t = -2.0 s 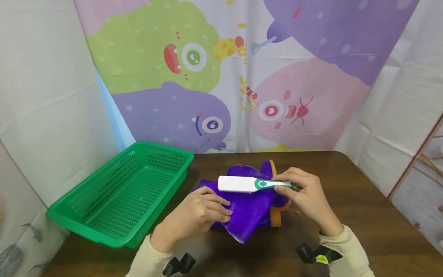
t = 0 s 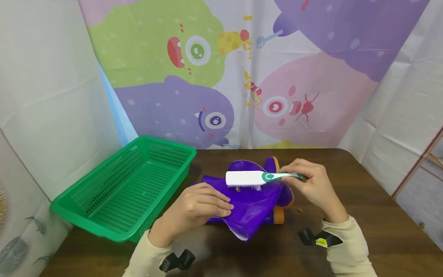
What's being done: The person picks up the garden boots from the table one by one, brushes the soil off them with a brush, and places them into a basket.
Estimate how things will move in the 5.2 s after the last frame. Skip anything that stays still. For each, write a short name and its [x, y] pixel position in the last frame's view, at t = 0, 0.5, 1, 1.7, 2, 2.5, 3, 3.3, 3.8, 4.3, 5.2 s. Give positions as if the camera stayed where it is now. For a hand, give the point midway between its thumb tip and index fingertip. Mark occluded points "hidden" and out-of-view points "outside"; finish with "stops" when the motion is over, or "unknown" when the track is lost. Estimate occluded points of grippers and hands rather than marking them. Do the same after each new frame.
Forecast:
purple rubber boot with yellow sole: [251, 201] [250, 203] [253, 201] [249, 203] [248, 201] [247, 200] [247, 205] [247, 204] [248, 203] [246, 204] [240, 203]
white and green scrub brush: [262, 178] [269, 186] [273, 176] [268, 182] [271, 180] [270, 177] [256, 189] [263, 182] [261, 182] stops
left hand: [227, 208] [226, 208] [227, 210] [223, 208] [219, 205] [211, 195] [216, 202] [215, 202] [216, 202] [212, 201] [193, 194]
right hand: [276, 175] [282, 178] [286, 173] [282, 177] [284, 176] [282, 174] [269, 181] [275, 177] [275, 179] stops

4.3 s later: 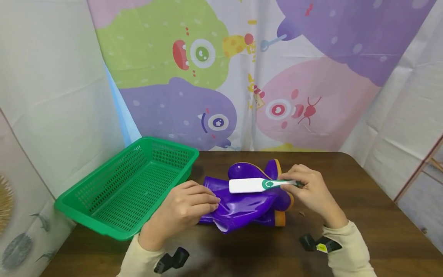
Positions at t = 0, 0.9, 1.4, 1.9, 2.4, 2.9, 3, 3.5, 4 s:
purple rubber boot with yellow sole: [249, 205] [243, 203] [240, 204] stops
white and green scrub brush: [262, 185] [261, 186] [268, 178] [279, 191] [290, 200] [297, 204] stops
left hand: [215, 202] [196, 194] [192, 192] [194, 190] [195, 188] [194, 190] stops
right hand: [273, 181] [275, 182] [282, 179] [291, 192] [301, 204] [306, 209] stops

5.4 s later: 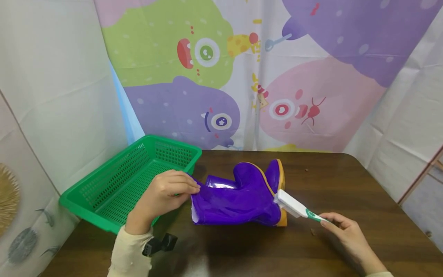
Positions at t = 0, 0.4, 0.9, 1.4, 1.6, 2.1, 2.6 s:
purple rubber boot with yellow sole: [242, 203] [243, 203] [246, 199] [259, 191] [260, 188] [263, 176] [243, 162]
white and green scrub brush: [305, 212] [313, 210] [317, 209] [319, 207] [319, 207] [321, 205] [316, 208]
left hand: [195, 189] [197, 189] [203, 183] [225, 163] [231, 155] [246, 133] [229, 111]
right hand: [313, 216] [322, 215] [325, 215] [325, 214] [325, 213] [329, 213] [323, 214]

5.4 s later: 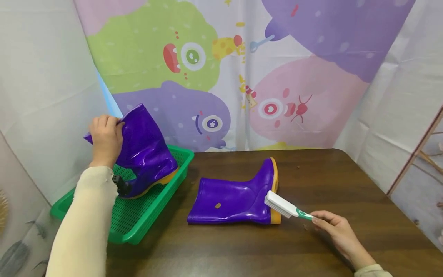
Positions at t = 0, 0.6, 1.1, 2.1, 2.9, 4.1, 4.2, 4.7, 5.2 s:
purple rubber boot with yellow sole: [144, 154] [144, 153] [147, 152] [151, 148] [153, 148] [148, 147] stops
left hand: [123, 122] [125, 124] [139, 125] [155, 143] [157, 144] [165, 143] [168, 142] [191, 151] [202, 170]

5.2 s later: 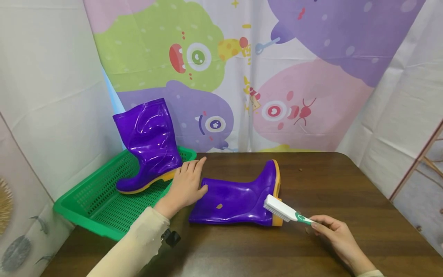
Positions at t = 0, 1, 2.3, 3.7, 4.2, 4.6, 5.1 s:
purple rubber boot with yellow sole: [242, 202] [242, 202] [242, 201] [247, 194] [253, 191] stops
white and green scrub brush: [295, 215] [294, 216] [294, 216] [296, 214] [296, 206] [286, 178] [260, 187]
left hand: [205, 170] [212, 193] [211, 192] [205, 176] [213, 169] [216, 167] [216, 168]
right hand: [304, 219] [304, 219] [303, 219] [304, 218] [305, 209] [296, 182] [271, 186]

